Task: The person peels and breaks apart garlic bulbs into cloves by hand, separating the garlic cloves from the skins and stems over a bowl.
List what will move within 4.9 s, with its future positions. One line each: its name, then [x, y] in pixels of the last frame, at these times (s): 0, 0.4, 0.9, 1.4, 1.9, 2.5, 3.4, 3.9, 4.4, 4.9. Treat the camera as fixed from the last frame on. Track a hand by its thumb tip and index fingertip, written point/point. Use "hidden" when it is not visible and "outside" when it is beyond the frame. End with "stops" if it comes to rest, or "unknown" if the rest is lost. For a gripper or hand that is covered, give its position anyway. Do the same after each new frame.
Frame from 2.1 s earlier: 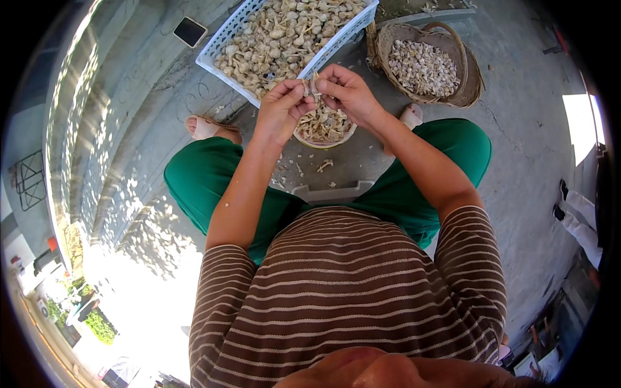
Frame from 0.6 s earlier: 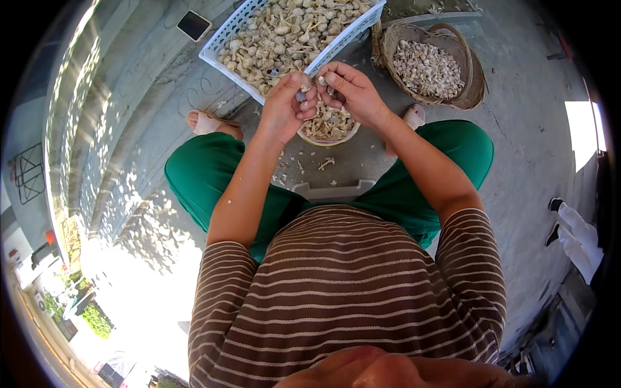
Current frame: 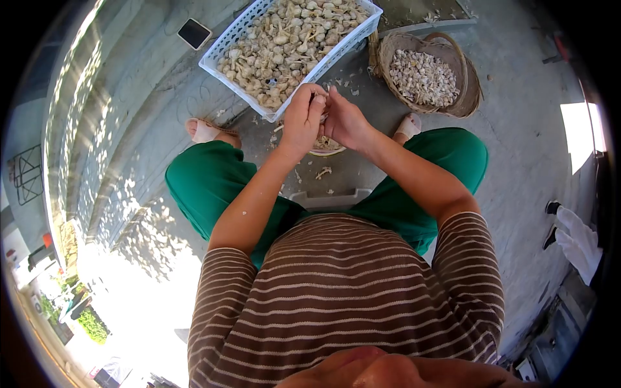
partly split garlic bulb: [321, 103] [352, 90] hidden hidden hidden hidden hidden hidden hidden hidden
garlic bulb: hidden hidden hidden hidden [291, 84] [302, 95] [309, 104] [309, 109] [305, 109] [303, 104]
left hand: [321, 96]/[322, 95] [325, 99]/[326, 94] [298, 94]/[302, 90] [291, 91]/[296, 87] [290, 91]/[284, 83] [300, 100]/[297, 94] [303, 107]/[310, 98] [301, 108]/[308, 102] [299, 111]/[304, 99] [304, 111]/[302, 98]
right hand: [332, 88]/[313, 102] [356, 75]/[347, 80] [376, 55]/[372, 57] [321, 50]/[323, 49] [297, 73]/[294, 75] [309, 91]/[311, 93] [314, 98]/[314, 97] [315, 100]/[313, 99] [325, 106]/[324, 99] [311, 99]/[308, 99]

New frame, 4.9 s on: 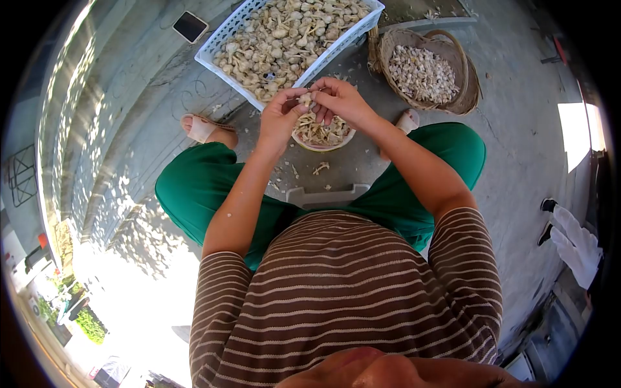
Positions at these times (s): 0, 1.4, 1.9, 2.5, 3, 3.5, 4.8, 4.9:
left hand: [307, 107]/[305, 94] [307, 106]/[308, 88] [313, 109]/[310, 93] [306, 99]/[306, 96] [299, 87]/[304, 94] [299, 86]/[303, 88] [294, 89]/[297, 86] [301, 93]/[301, 84]
right hand: [314, 95]/[311, 94] [317, 95]/[309, 94] [318, 101]/[306, 95] [312, 112]/[314, 90] [305, 105]/[312, 91] [307, 98]/[312, 93] [315, 98]/[306, 88] [316, 99]/[309, 89]

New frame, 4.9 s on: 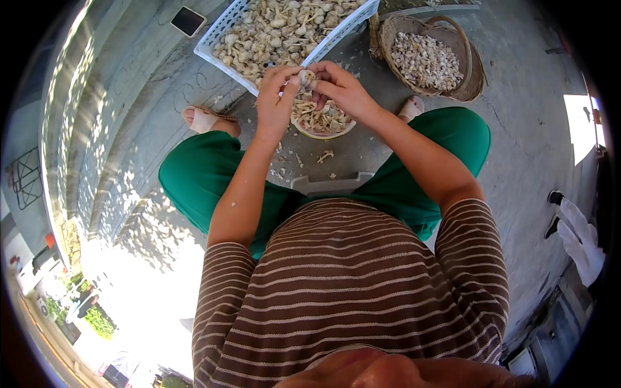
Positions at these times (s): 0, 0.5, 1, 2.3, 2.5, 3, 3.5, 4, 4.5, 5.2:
left hand: [298, 78]/[297, 69] [308, 91]/[313, 70] [310, 95]/[312, 77] [303, 79]/[310, 84] [313, 83]/[313, 83] [310, 79]/[313, 82] [304, 76]/[311, 81] [316, 89]/[318, 71] [313, 84]/[310, 77] [315, 85]/[315, 85]
right hand: [313, 84]/[307, 75] [318, 84]/[313, 81] [316, 90]/[311, 87] [323, 83]/[319, 75] [322, 84]/[321, 76] [319, 82]/[325, 80] [332, 67]/[328, 71] [412, 39]/[401, 35] [321, 84]/[317, 74] [320, 87]/[325, 80]

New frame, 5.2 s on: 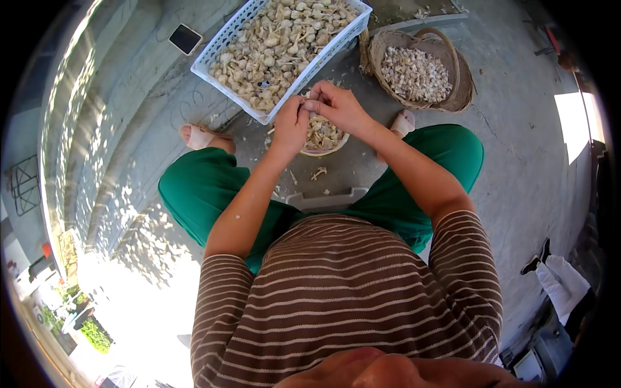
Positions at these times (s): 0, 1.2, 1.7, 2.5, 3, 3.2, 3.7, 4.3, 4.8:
garlic bulb: [307, 98] [305, 101] [305, 106] [309, 105] [305, 104] [303, 102] [296, 106] hidden hidden
left hand: [305, 104]/[306, 104] [292, 95]/[298, 101] [288, 99]/[291, 105] [304, 104]/[306, 105] [299, 104]/[299, 106] [300, 104]/[301, 107] [292, 99]/[292, 103] [310, 116]/[311, 114] [292, 104]/[297, 109]
right hand: [309, 106]/[314, 99] [309, 105]/[308, 102] [318, 98]/[306, 97] [315, 103]/[310, 100] [308, 107]/[311, 98] [305, 110]/[308, 101] [321, 90]/[313, 94] [407, 58]/[397, 58] [279, 89]/[275, 84]

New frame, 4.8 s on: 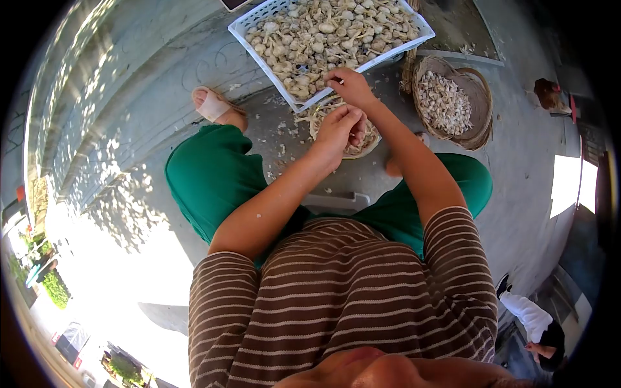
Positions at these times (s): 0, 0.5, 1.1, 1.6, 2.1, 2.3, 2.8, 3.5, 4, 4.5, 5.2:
garlic bulb with stem: hidden hidden [350, 113] [359, 129] [366, 128] [360, 126] [351, 122] [362, 122] [363, 127] stops
left hand: [359, 112]/[362, 120] [332, 102]/[337, 105] [342, 106]/[351, 107] [352, 111]/[357, 119] [365, 123]/[371, 118] [352, 120]/[360, 115] [340, 113]/[350, 112] [356, 121]/[361, 115] [357, 122]/[357, 123] [355, 119]/[356, 122] [363, 135]/[365, 123]
right hand: [331, 83]/[328, 76] [313, 66]/[313, 62] [352, 109]/[352, 106] [365, 122]/[366, 123] [374, 120]/[376, 126] [368, 122]/[371, 127] [370, 126]/[368, 121] [365, 132]/[372, 117] [360, 133]/[371, 123] [360, 132]/[365, 124] [368, 131]/[360, 128]

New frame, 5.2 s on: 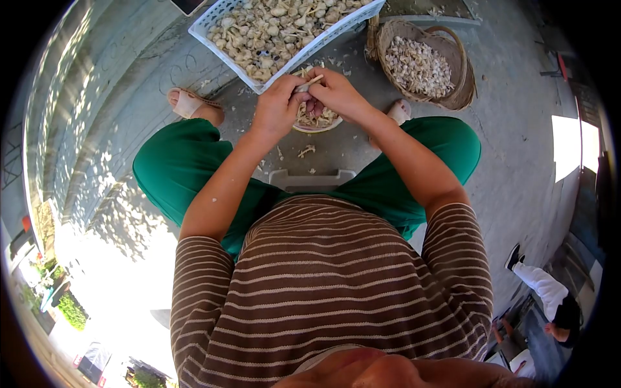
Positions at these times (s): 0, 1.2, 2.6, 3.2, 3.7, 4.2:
garlic bulb with stem: [303, 88] [289, 77] [306, 79] [307, 84] [294, 85] [307, 79]
left hand: [304, 93]/[304, 80] [294, 79]/[297, 72] [294, 76]/[300, 71] [299, 84]/[310, 77] [289, 81]/[296, 99] [302, 79]/[304, 84]
right hand: [310, 89]/[303, 88] [395, 40]/[391, 38] [303, 87]/[299, 68] [309, 85]/[298, 81] [328, 72]/[315, 73] [309, 83]/[302, 75]

